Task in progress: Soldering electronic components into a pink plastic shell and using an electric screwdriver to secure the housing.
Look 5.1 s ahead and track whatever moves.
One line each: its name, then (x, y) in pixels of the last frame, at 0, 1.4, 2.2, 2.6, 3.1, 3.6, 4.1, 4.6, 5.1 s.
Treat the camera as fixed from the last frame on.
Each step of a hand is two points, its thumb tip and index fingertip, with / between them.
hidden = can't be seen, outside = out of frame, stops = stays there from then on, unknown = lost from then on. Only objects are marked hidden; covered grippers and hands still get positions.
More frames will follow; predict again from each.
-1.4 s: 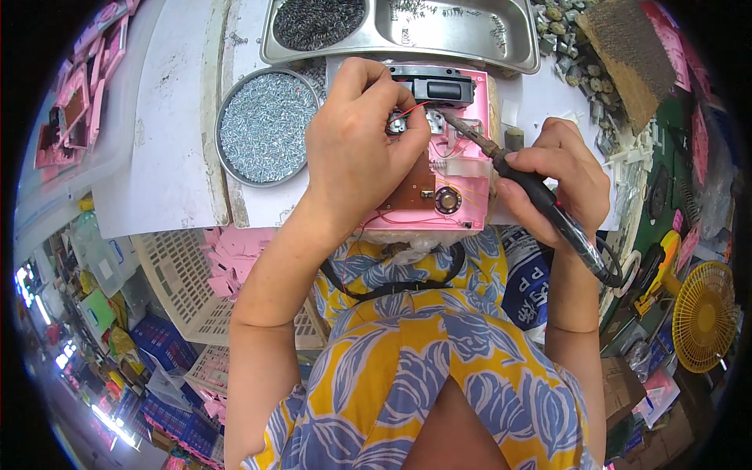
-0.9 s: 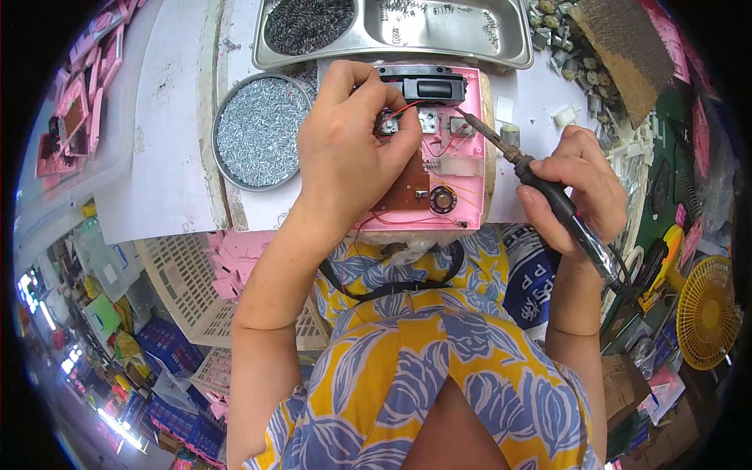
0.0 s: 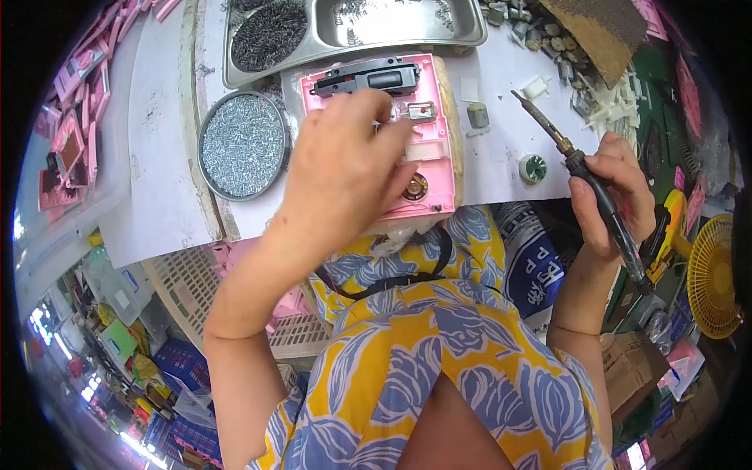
black soldering iron: (591, 187) (519, 221) (543, 222) (524, 221) (527, 224) (692, 283) (697, 236) (694, 168) (694, 168)
left hand: (401, 166)/(412, 131) (412, 177)/(416, 167) (396, 193)/(417, 178) (396, 204)/(417, 179) (398, 205)/(421, 182) (385, 200)/(405, 178) (390, 194)/(413, 174) (369, 166)/(396, 143) (389, 134)/(383, 112)
right hand: (569, 180)/(592, 159) (495, 227)/(502, 206) (522, 229)/(534, 205) (499, 229)/(506, 207) (497, 225)/(504, 204) (699, 262)/(701, 261) (700, 189)/(695, 181) (421, 203)/(419, 166) (439, 121)/(452, 112)

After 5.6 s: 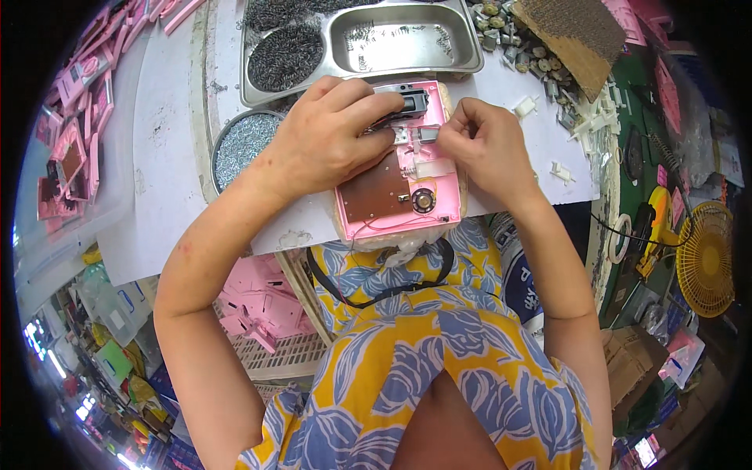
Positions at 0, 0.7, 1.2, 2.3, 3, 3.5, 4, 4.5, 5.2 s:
pink plastic back cover: hidden hidden hidden (443, 170) (397, 145) (387, 158) stops
grey electric screwdriver: hidden hidden hidden hidden hidden hidden outside (591, 56) (609, 164)
left hand: (376, 147)/(383, 133) (401, 199)/(411, 143) (381, 202)/(394, 155) (266, 93)/(353, 101) (360, 189)/(327, 129) (335, 209)/(318, 170) (271, 149)/(261, 158) (313, 148)/(303, 147) (404, 210)/(390, 205)
right hand: (442, 134)/(452, 132) (435, 133)/(446, 131) (524, 61)/(518, 52) (515, 23)/outside (444, 182)/(451, 123) (450, 196)/(435, 143) unknown

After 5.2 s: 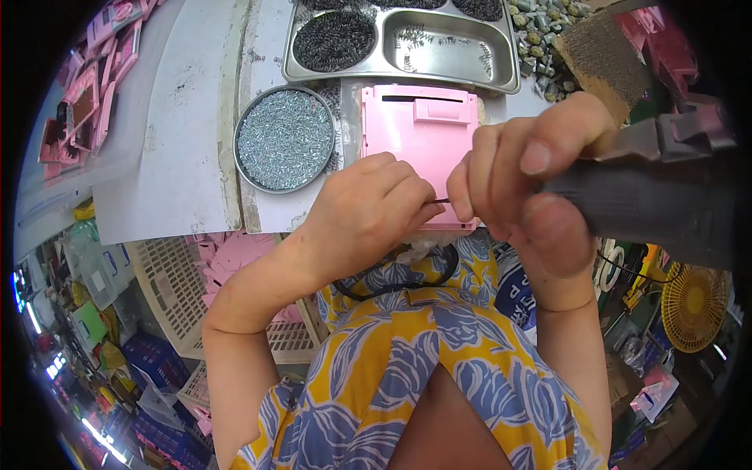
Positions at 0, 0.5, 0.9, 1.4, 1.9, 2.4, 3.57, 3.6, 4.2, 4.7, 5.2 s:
grey electric screwdriver: (623, 197) (620, 254) (623, 240) (650, 270) (624, 164) (646, 198) (590, 55) (587, 52) (588, 58) (558, 95) (573, 62)
left hand: (431, 209)/(422, 201) (437, 217)/(423, 211) (459, 237)/(453, 224) (470, 239)/(467, 227) (431, 162)/(422, 162) (460, 194)/(466, 185) (288, 127)/(274, 133) (288, 126)/(273, 133) (316, 135)/(311, 123) (368, 182)/(352, 170) (292, 124)/(290, 119)
right hand: (540, 215)/(538, 137) (524, 248)/(538, 214) (537, 261)/(542, 205) (607, 294)/(599, 228) (534, 145)/(540, 124) (633, 206)/(621, 121) (496, 48)/(498, 36) (495, 47)/(494, 32) (544, 35)/outside (363, 77)/(323, 24) (489, 35)/outside

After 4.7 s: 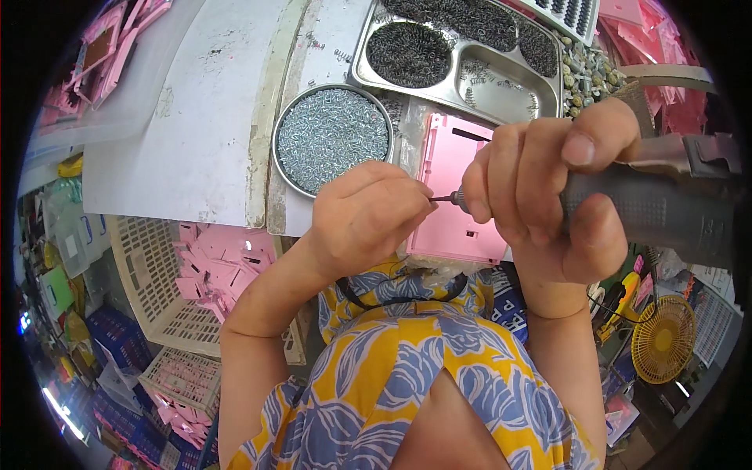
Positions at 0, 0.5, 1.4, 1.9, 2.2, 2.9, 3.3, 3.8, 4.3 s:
grey electric screwdriver: (629, 202) (633, 164) (579, 72) (613, 131) (616, 180) (562, 127) (619, 209) (608, 299) (541, 326)
left hand: (426, 209)/(429, 199) (344, 126)/(343, 119) (409, 209)/(414, 199) (423, 185)/(421, 177) (431, 187)/(426, 180) (359, 134)/(342, 136) (425, 197)/(409, 190) (436, 245)/(432, 226) (399, 230)/(423, 213)
right hand: (610, 213)/(574, 123) (618, 159)/(597, 98) (490, 63)/(493, 53) (599, 137)/(549, 58) (574, 184)/(535, 117) (418, 143)/(447, 133) (608, 227)/(572, 153) (578, 310)/(556, 245) (416, 287)/(434, 276)

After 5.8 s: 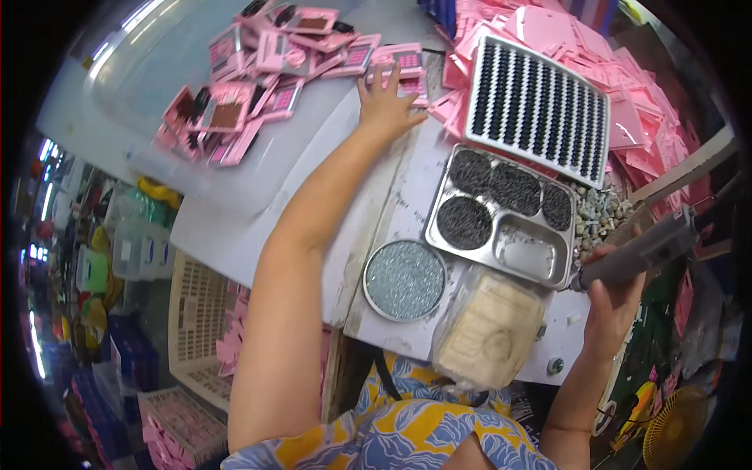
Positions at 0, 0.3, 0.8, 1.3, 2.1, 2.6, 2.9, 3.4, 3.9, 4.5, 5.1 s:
grey electric screwdriver: (637, 253) (655, 248) (655, 248) (655, 248) (655, 248) (655, 248) (655, 248) (655, 248) (655, 248) hidden hidden
pink plastic shell with electronics: (351, 55) (373, 29) (489, 273) (493, 325) stops
left hand: (418, 116)/(406, 92) (375, 42)/(368, 17) (443, 322)/(425, 271) (460, 369)/(466, 365) (478, 401)/(490, 394) (439, 361)/(431, 362) (427, 391)/(434, 382) (443, 371)/(450, 362) (443, 378)/(448, 368) (437, 373)/(442, 366) (444, 370)/(449, 361)
right hand: (594, 282)/(630, 228) (623, 298)/(674, 284) (525, 287)/(504, 265) (523, 314)/(532, 318) (488, 398)/(494, 366) (463, 381)/(465, 364) (451, 372)/(459, 367) (610, 281)/(609, 275) (574, 165)/(577, 160) (612, 264)/(618, 248) (500, 368)/(510, 365)

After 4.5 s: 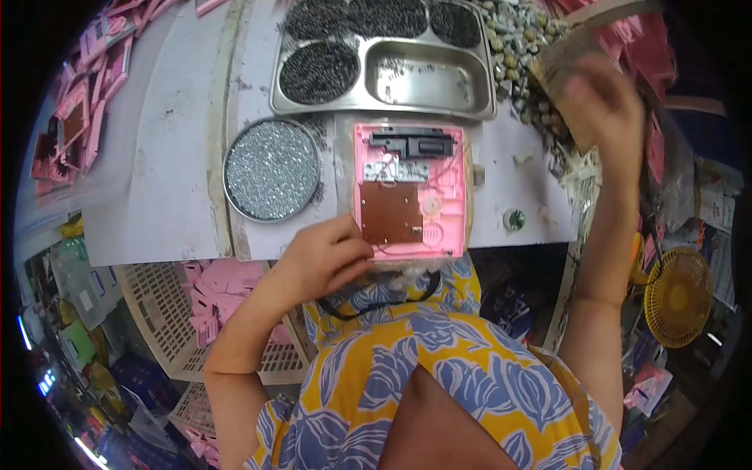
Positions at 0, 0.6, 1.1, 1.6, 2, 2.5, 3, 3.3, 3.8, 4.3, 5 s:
white plastic latch: (522, 157) (522, 157) (522, 157) (522, 157) (527, 159) (558, 186) (475, 240) (470, 248) (533, 219) (462, 210) (451, 206)
small metal coil spring: hidden hidden hidden hidden hidden hidden (433, 230) (438, 239) (504, 214) (439, 207) hidden
left hand: (365, 266)/(367, 256) (372, 261)/(372, 248) (369, 262)/(369, 250) (369, 261)/(371, 250) (407, 175)/(408, 161) (465, 68)/(462, 59) (426, 225)/(440, 225) (431, 234)/(443, 236) (439, 217)/(427, 214) (417, 240)/(426, 228) (419, 236)/(427, 227)
right hand: (569, 83)/(572, 65) (444, 241)/(455, 236) (443, 244)/(456, 239) (445, 245)/(450, 230) (537, 169)/(530, 151) (553, 196)/(554, 180) (473, 255)/(473, 228) (476, 267)/(476, 244) (531, 234)/(527, 200) (474, 221)/(477, 204) (459, 219)/(454, 202)

